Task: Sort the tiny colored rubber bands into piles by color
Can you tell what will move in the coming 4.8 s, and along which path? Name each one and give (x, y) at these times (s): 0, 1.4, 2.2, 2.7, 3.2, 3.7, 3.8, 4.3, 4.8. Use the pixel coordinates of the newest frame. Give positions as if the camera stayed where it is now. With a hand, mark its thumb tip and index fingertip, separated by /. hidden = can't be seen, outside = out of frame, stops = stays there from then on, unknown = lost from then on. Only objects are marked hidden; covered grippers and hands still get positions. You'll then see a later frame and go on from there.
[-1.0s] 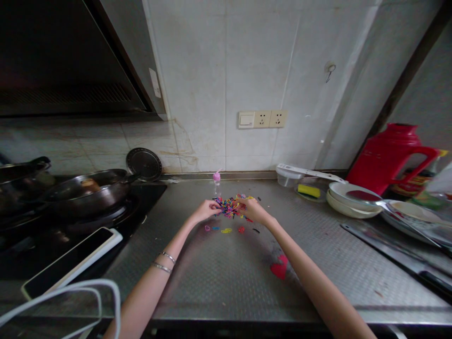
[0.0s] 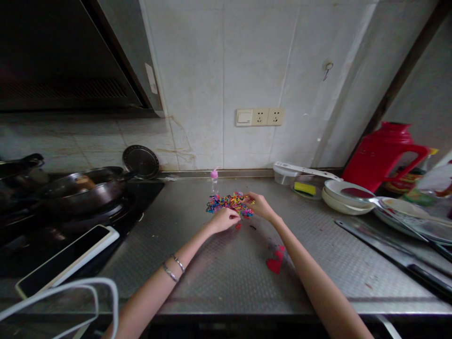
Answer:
blue rubber band: hidden hidden (210, 208) (208, 208) (213, 221) stops
left hand: (240, 219)/(242, 221) (210, 203)/(211, 204) (208, 211)/(211, 212) (208, 210)/(209, 211) (210, 220)/(212, 222) (212, 218)/(212, 218) (211, 216)/(212, 217) (209, 210)/(211, 211) (212, 210)/(213, 212)
right hand: (246, 202)/(242, 197) (212, 222)/(203, 220) (229, 206)/(223, 204) (232, 205)/(227, 205) (231, 210)/(227, 211) (229, 214)/(224, 213) (229, 213)/(224, 214) (231, 208)/(225, 206) (230, 219)/(222, 220)

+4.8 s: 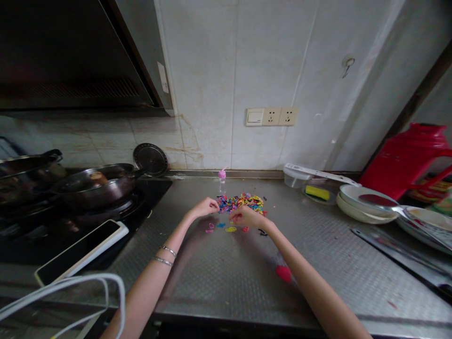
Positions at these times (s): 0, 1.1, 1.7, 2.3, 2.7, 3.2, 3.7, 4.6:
pink rubber band: hidden hidden hidden hidden (257, 202) (244, 210) (242, 213) (239, 214)
left hand: (219, 210)/(220, 212) (219, 207)/(220, 207) (223, 221)/(221, 224) (222, 204)/(221, 209) (228, 198)/(229, 200) (241, 214)/(244, 205) (240, 214)/(243, 212) (239, 210)/(237, 210)
right hand: (238, 221)/(229, 221) (249, 210)/(245, 208) (264, 213)/(259, 210) (265, 211)/(257, 212) (261, 206)/(253, 203) (250, 213)/(242, 209) (245, 216)/(241, 211) (246, 219)/(242, 213)

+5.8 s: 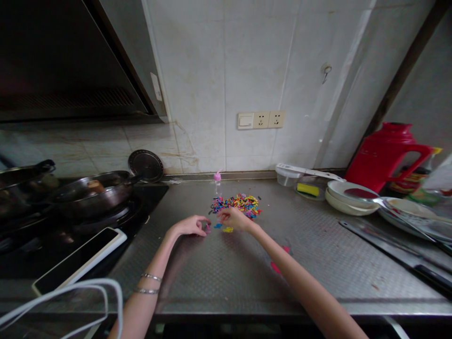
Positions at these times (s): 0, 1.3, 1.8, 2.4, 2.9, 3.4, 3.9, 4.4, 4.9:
black rubber band: hidden hidden hidden hidden (211, 213) (210, 213) (210, 212) (220, 212) (261, 235)
left hand: (206, 236)/(211, 226) (208, 223)/(204, 226) (204, 214)/(203, 217) (215, 207)/(215, 210) (210, 213)/(209, 212) (209, 212)/(209, 214) (209, 213)/(210, 214) (221, 213)/(222, 215) (258, 236)/(260, 236)
right hand: (226, 222)/(218, 218) (254, 213)/(250, 212) (256, 219)/(254, 220) (257, 219)/(254, 222) (252, 224)/(249, 226) (254, 218)/(248, 218) (259, 214)/(253, 214) stops

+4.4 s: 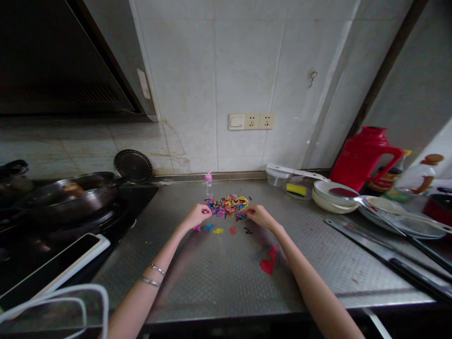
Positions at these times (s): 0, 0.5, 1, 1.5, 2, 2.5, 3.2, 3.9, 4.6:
black rubber band: (210, 214) (250, 236) (249, 240) stops
left hand: (212, 214)/(213, 217) (248, 237)/(250, 237) (221, 211)/(221, 212) (209, 208)/(209, 209) (206, 211)/(208, 211) (206, 214)/(209, 211) (205, 214)/(207, 212) (205, 213)/(203, 210) (202, 211)/(203, 212)
right hand: (250, 214)/(243, 215) (250, 215)/(245, 214) (247, 217)/(242, 215) (244, 215)/(238, 213) (217, 218)/(208, 220) (221, 212)/(214, 211) (243, 204)/(239, 203) (241, 209)/(236, 209) (240, 210)/(235, 211)

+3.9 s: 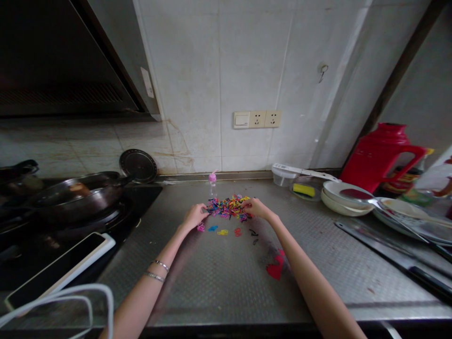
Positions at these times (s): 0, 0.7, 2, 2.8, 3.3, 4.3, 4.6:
blue rubber band: hidden (207, 211) (216, 211) (213, 227) (213, 230) hidden hidden
black rubber band: hidden hidden hidden (231, 201) (234, 200) (252, 230) (252, 232)
left hand: (209, 213)/(207, 211) (206, 211)/(207, 212) (216, 209)/(217, 210) (213, 223)/(214, 226) (218, 225)/(218, 221) (218, 221)/(217, 221) (217, 219)/(217, 219)
right hand: (246, 210)/(241, 209) (245, 210)/(240, 212) (219, 211)/(219, 211) (232, 203)/(230, 202) (235, 201)/(233, 201) (260, 234)/(253, 232) (258, 248)/(247, 225)

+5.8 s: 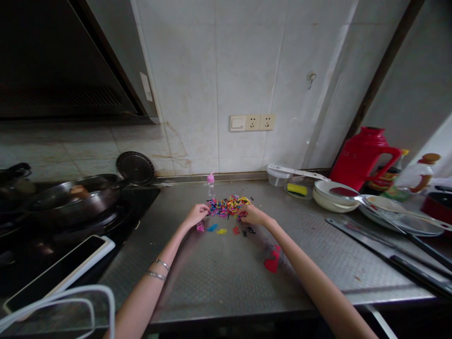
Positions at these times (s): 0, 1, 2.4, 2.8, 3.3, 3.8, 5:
pink rubber band: (238, 214) (231, 215) (194, 225) (194, 226) hidden hidden hidden
left hand: (209, 211)/(211, 212) (232, 219)/(232, 218) (196, 221)/(196, 219) (201, 205)/(201, 207) (211, 203)/(212, 206) (208, 206)/(209, 209) (208, 207)/(210, 209)
right hand: (244, 219)/(236, 218) (237, 216)/(231, 212) (243, 219)/(242, 220) (244, 219)/(244, 220) (250, 218)/(249, 218) (250, 223)/(250, 224) (254, 200)/(251, 195)

